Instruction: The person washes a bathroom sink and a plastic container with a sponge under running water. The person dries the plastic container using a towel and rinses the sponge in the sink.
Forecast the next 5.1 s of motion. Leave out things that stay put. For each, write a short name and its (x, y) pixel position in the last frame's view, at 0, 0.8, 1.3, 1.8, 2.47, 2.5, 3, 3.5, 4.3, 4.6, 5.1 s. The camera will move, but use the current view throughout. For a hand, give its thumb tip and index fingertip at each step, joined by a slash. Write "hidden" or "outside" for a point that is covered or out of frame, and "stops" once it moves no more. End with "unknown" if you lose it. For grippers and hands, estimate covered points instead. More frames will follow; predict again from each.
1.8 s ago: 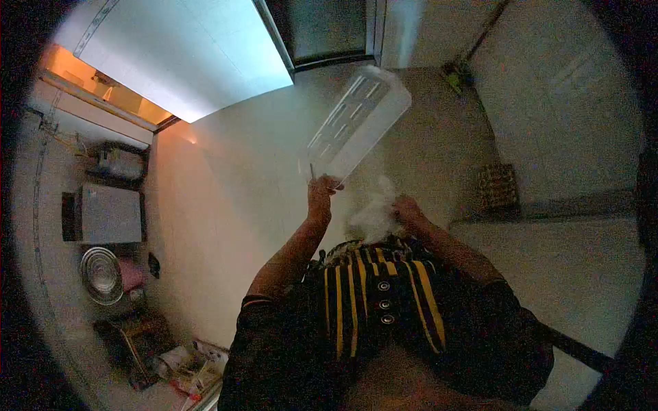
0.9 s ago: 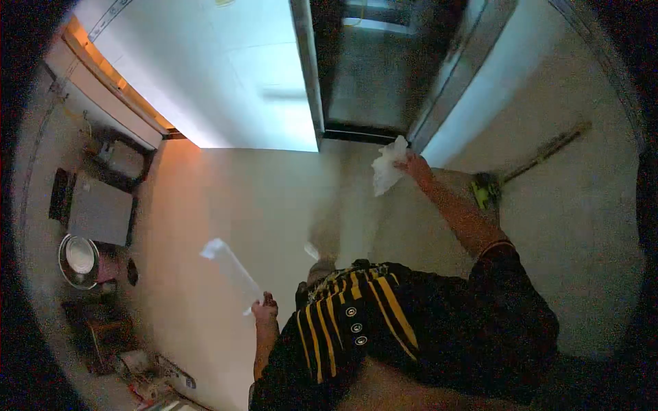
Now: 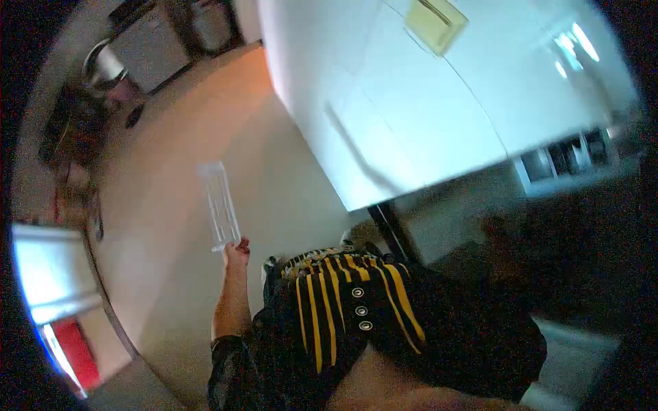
clear slotted plastic tray: (219, 206) (195, 220) (262, 167) (416, 93) (319, 13) (322, 4) outside (409, 14) (445, 6) outside outside
left hand: (230, 241)/(238, 237) (217, 260)/(228, 252) (268, 223)/(278, 222) (409, 127)/(412, 137) (278, 26)/(258, 25) (282, 13)/(264, 12) outside outside outside outside outside
right hand: (483, 214)/(482, 211) (406, 146)/(402, 147) (422, 242)/(417, 243) (468, 109)/(461, 119) (366, 15)/(362, 23) (369, 8)/(366, 17) (401, 2)/(395, 6) (417, 24)/(409, 26) (442, 11)/(433, 13) (428, 1)/(421, 3) outside

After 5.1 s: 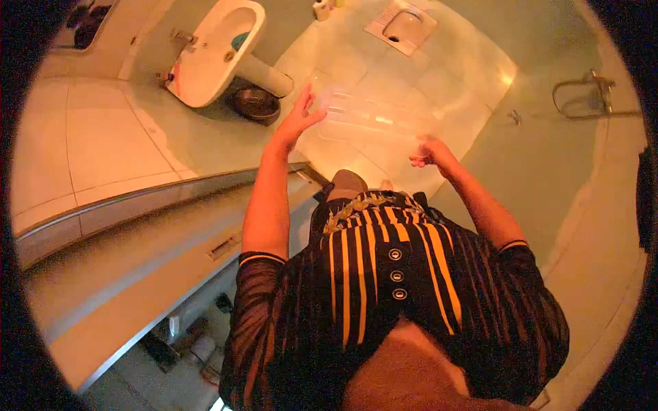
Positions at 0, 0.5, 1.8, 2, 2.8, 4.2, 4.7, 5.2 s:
clear slotted plastic tray: (372, 118) (368, 112) (285, 189) (288, 183) (296, 168) (301, 163) (301, 166) (294, 168)
teal cleaning cloth: (241, 41) (241, 41) (241, 41) (241, 41) (278, 163) (274, 168) (280, 179) (297, 152)
chrome faucet lever: (180, 36) (180, 36) (227, 145) (228, 146) hidden hidden hidden hidden
left hand: (319, 113)/(306, 90) (316, 112)/(307, 91) (268, 198)/(255, 203) (268, 193)/(255, 198) (284, 180)/(261, 189) (293, 176)/(277, 183) (298, 187)/(285, 194) (292, 186)/(276, 192)
right hand: (418, 142)/(413, 148) (425, 132)/(417, 127) (237, 135)/(229, 126) (244, 132)/(233, 121) (289, 167)/(287, 164) (294, 181)/(284, 175) (300, 181)/(291, 178) (310, 150)/(303, 151)

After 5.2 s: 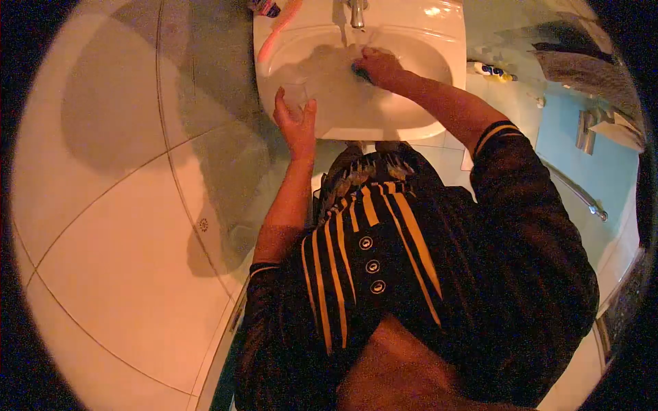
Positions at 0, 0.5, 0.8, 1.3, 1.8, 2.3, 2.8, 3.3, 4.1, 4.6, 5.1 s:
clear slotted plastic tray: (334, 82) (324, 78) (347, 85) (341, 91) (355, 89) (360, 84) (359, 73) (354, 82) (356, 79) (361, 79) (361, 76)
teal cleaning cloth: (361, 70) (351, 78) (336, 72) (389, 71) (413, 107) (404, 100) (401, 88) (403, 73) outside outside outside
left hand: (312, 102)/(283, 92) (332, 95)/(293, 67) (348, 96)/(312, 54) (306, 111)/(278, 87) (316, 85)/(298, 64) (344, 81)/(345, 76) (351, 76)/(347, 74) (334, 106)/(334, 100) (337, 108)/(336, 102) (341, 109)/(344, 101) (357, 98)/(365, 95)
right hand: (367, 73)/(358, 65) (355, 72)/(349, 61) (340, 80)/(330, 66) (386, 59)/(387, 48) (418, 106)/(414, 95) (405, 102)/(400, 96) (406, 90)/(400, 78) (402, 69)/(392, 65) (452, 9)/outside (442, 9)/outside (383, 7)/outside

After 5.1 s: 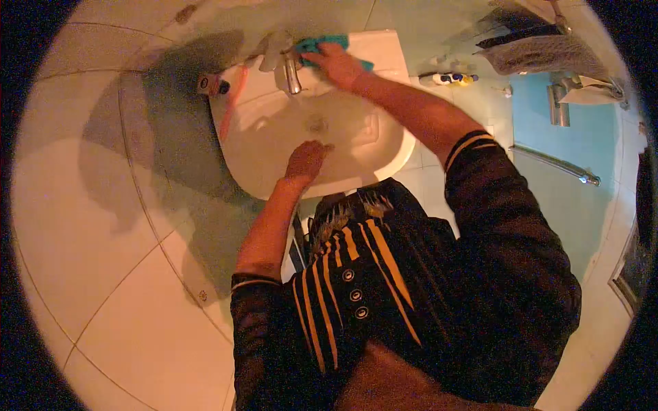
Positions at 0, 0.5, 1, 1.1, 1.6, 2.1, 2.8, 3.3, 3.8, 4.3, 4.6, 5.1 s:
clear slotted plastic tray: (324, 128) (321, 129) (318, 131) (318, 132) (307, 132) stops
teal cleaning cloth: (321, 48) (314, 55) (351, 105) (349, 114) (316, 77) (278, 109) (229, 80) (237, 71) (234, 73) (231, 107) (300, 123) (311, 125)
pink comb: (233, 103) (233, 103) (233, 103) (233, 103) (233, 103) (229, 94) (179, 85) (194, 145) (198, 158) (189, 164) (183, 98) (188, 91)
toiletry tube with dark cap: (213, 85) (213, 85) (213, 85) (213, 85) (213, 85) (213, 85) (207, 78) (224, 127) (229, 140) (223, 144) (213, 86) (220, 80)
left hand: (321, 154)/(328, 149) (319, 150)/(326, 144) (310, 154)/(312, 145) (313, 161)/(314, 148) (228, 117)/(218, 109) (231, 116)/(225, 112) (200, 85)/(195, 81) (212, 135)/(217, 136) (214, 151)/(220, 159) (211, 153)/(216, 148) (204, 101)/(200, 92) (202, 96)/(192, 81)
right hand: (328, 62)/(315, 48) (320, 69)/(308, 57) (361, 114)/(347, 106) (361, 117)/(347, 111) (330, 87)/(315, 79) (279, 104)/(273, 93) (242, 93)/(227, 81) (246, 81)/(235, 67) (242, 82)/(229, 72) (242, 105)/(231, 107) (311, 127)/(298, 121) (319, 134)/(315, 127)

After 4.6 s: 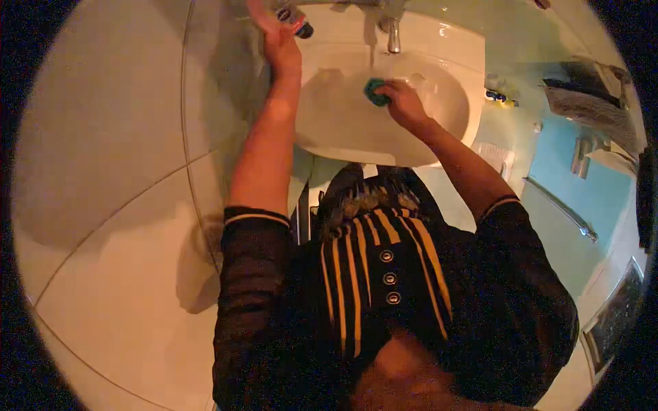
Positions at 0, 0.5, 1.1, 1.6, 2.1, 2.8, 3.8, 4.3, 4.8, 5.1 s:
clear slotted plastic tray: (375, 101) (375, 101) (375, 101) (375, 101) (382, 100) (380, 99) (345, 119) (355, 137) (342, 162) (336, 167)
teal cleaning cloth: (377, 91) (383, 98) (379, 96) (384, 102) (341, 91) (367, 106) (380, 89) (383, 131) (329, 135) (401, 119)
pink comb: (263, 17) (265, 15) (274, 23) (283, 54) stops
left hand: (285, 30)/(283, 19) (280, 26)/(271, 7) (289, 42)/(281, 30) (321, 82)/(310, 64) (333, 94)/(339, 91) (331, 85)/(338, 86) (307, 117)/(326, 122) (328, 131)/(336, 136) (318, 142)/(327, 139) (319, 154)/(320, 144)
right hand: (387, 99)/(377, 89) (390, 110)/(387, 102) (389, 107)/(384, 100) (393, 111)/(389, 105) (342, 99)/(341, 87) (367, 120)/(362, 106) (385, 101)/(382, 94) (404, 141)/(391, 126) (355, 140)/(341, 133) (404, 105)/(395, 91)

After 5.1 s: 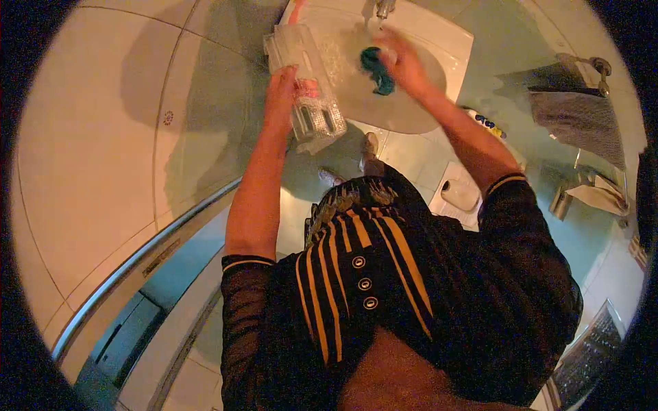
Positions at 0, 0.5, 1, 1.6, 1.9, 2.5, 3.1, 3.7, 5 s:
clear slotted plastic tray: (305, 87) (311, 88) (321, 92) (327, 88) (328, 101) (326, 89) (312, 120) (314, 84) (327, 56)
teal cleaning cloth: (376, 70) (376, 70) (374, 71) (326, 16) (363, 55) (382, 53) (353, 41) (374, 78) (381, 81)
left hand: (294, 71)/(298, 69) (313, 86)/(309, 70) (326, 87)/(321, 71) (330, 84)/(326, 61) (319, 119)/(327, 95) (336, 111)/(349, 88) (291, 83)/(311, 90) (310, 61)/(291, 49) (317, 34)/(289, 21)
right hand: (381, 51)/(376, 37) (376, 35)/(366, 17) (369, 73)/(362, 65) (322, 36)/(322, 17) (339, 21)/(332, 26) (375, 61)/(372, 41) (359, 50)/(354, 26) (371, 76)/(366, 67) (386, 80)/(381, 77)

